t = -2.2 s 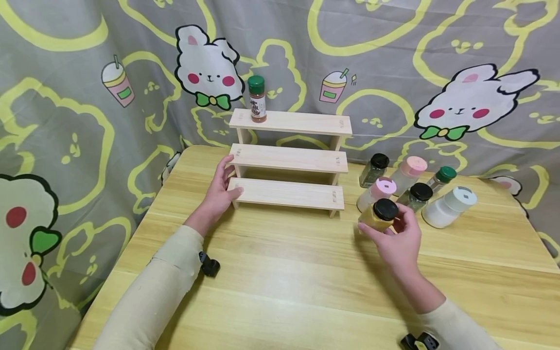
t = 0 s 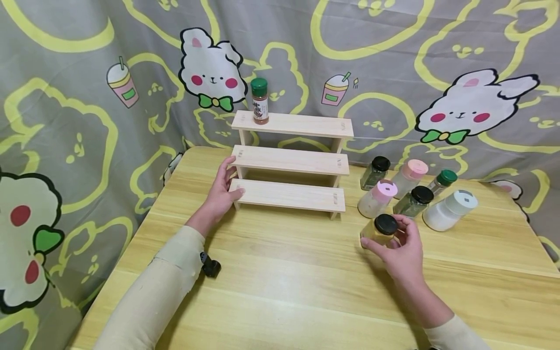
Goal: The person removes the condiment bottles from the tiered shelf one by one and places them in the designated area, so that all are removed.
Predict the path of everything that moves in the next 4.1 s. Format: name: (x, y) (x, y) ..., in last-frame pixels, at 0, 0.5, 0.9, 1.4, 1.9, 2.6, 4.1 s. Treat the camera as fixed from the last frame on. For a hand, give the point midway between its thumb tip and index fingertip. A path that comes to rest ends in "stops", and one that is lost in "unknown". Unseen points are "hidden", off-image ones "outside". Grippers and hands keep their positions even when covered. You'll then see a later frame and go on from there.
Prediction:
right hand: (380, 229) (391, 223) (400, 209) (389, 185) (358, 157) (326, 133) (266, 95)

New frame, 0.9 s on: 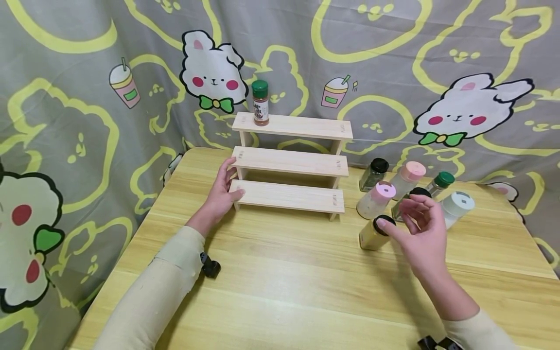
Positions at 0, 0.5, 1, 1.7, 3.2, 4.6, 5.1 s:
right hand: (398, 210) (388, 186) (358, 159) (326, 134) (267, 97) (259, 95) (261, 93)

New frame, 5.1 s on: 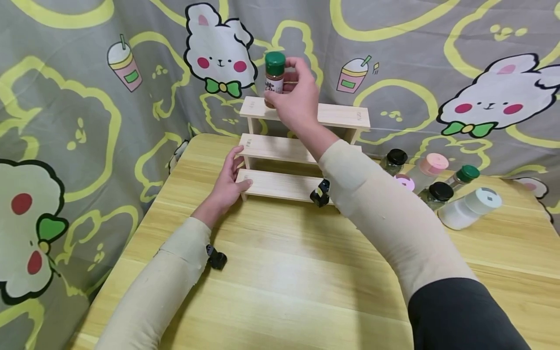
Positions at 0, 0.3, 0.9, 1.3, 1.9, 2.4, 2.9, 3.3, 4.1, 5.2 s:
green-capped spice bottle with white label: (275, 80) (285, 77) (307, 80) (334, 80) (377, 87) (408, 95) (438, 110) (458, 124) (471, 165) (461, 212)
right hand: (272, 76) (282, 73) (305, 77) (330, 78) (374, 83) (406, 91) (437, 105) (456, 120) (471, 159) (457, 210)

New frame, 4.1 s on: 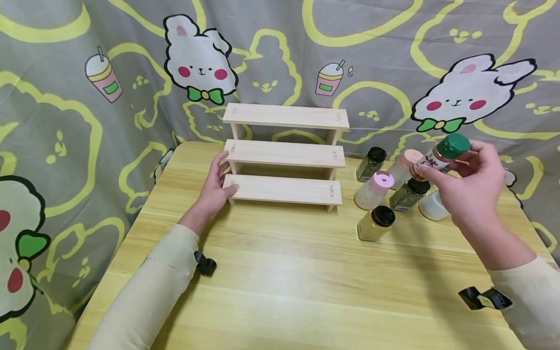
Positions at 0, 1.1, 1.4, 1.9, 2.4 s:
green-capped spice bottle with white label: (438, 158) (434, 203) (426, 212) (419, 221) (415, 227)
right hand: (439, 153) (432, 202) (426, 213) (417, 222) (413, 228)

